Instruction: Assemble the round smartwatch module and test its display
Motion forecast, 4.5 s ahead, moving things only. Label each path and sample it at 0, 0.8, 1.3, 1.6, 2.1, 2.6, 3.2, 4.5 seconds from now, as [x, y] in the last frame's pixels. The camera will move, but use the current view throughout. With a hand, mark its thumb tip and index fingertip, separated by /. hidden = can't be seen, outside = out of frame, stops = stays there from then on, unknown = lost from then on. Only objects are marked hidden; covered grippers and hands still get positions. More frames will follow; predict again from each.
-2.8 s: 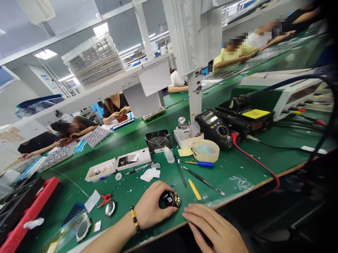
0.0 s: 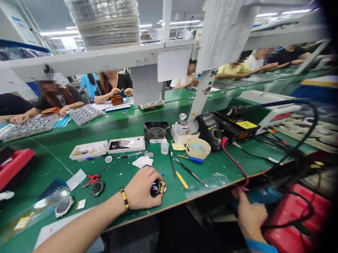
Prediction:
teal corded electric screwdriver: [260, 195] [230, 181] [193, 163] [192, 165] [188, 166] [179, 166] [199, 154] [185, 160]

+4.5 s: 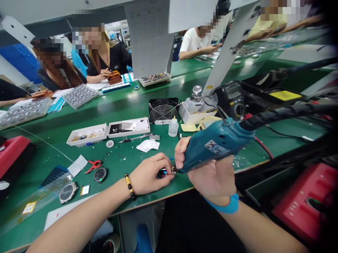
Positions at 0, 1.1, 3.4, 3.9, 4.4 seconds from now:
left hand: [173, 177]/[171, 176] [161, 154]/[161, 156] [168, 176]/[170, 163] unknown

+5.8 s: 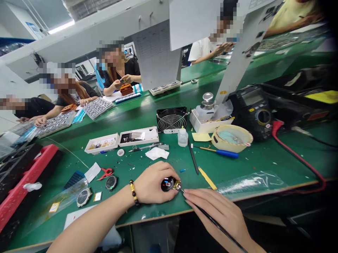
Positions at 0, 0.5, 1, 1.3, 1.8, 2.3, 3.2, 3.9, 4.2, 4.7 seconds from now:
long dark metal tweezers: [212, 220] [212, 221] [213, 218] [212, 219] [212, 211] [214, 216] [214, 223] [216, 210] [220, 207] [220, 205]
right hand: [197, 204]/[185, 198] [199, 201]/[185, 198] [195, 200]/[185, 196] [196, 201]/[185, 196] [190, 196]/[184, 192] [194, 200]/[184, 196] [199, 203]/[183, 195] [197, 195]/[186, 192] [194, 195]/[189, 192] [193, 194]/[189, 190]

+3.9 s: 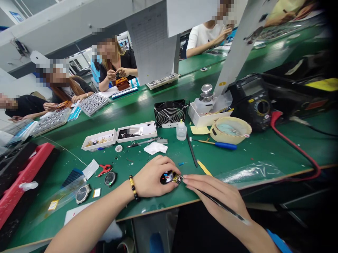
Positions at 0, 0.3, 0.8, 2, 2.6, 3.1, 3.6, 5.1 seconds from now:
long dark metal tweezers: [215, 201] [218, 198] [219, 196] [216, 187] [216, 186] [202, 181] [187, 160] [218, 193]
left hand: [178, 186]/[182, 176] [178, 185]/[182, 176] [178, 185]/[182, 176] [177, 184]/[181, 176] [177, 183]/[181, 177] [177, 184]/[181, 178] [177, 183]/[178, 178] [175, 183]/[181, 167]
right hand: [196, 187]/[185, 185] [193, 188]/[188, 185] [192, 187]/[188, 183] [190, 183]/[185, 182] [189, 183]/[185, 183] [185, 181]/[182, 185] [177, 172]/[186, 178] [188, 185]/[185, 186]

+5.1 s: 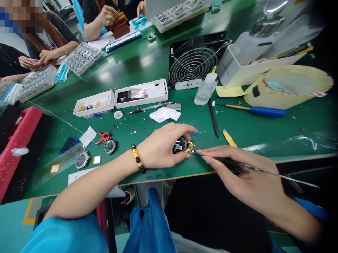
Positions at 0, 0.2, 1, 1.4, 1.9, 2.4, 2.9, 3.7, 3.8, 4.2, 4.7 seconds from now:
long dark metal tweezers: [256, 169] [255, 168] [257, 164] [254, 161] [249, 178] [243, 186] [240, 188] [240, 187] [241, 187] [243, 187] [231, 193]
left hand: [188, 154]/[200, 136] [188, 154]/[198, 136] [189, 153]/[198, 138] [189, 154]/[198, 138] [187, 154]/[196, 139] [188, 153]/[196, 140] [187, 153]/[195, 141] stops
right hand: [206, 157]/[202, 157] [208, 158]/[202, 157] [208, 156]/[203, 154] [204, 155]/[201, 154] [202, 160]/[199, 157] [203, 159]/[196, 160] [202, 163]/[197, 162] [202, 161]/[196, 162] [202, 162]/[196, 162] [208, 165]/[196, 162] [204, 163]/[195, 160]

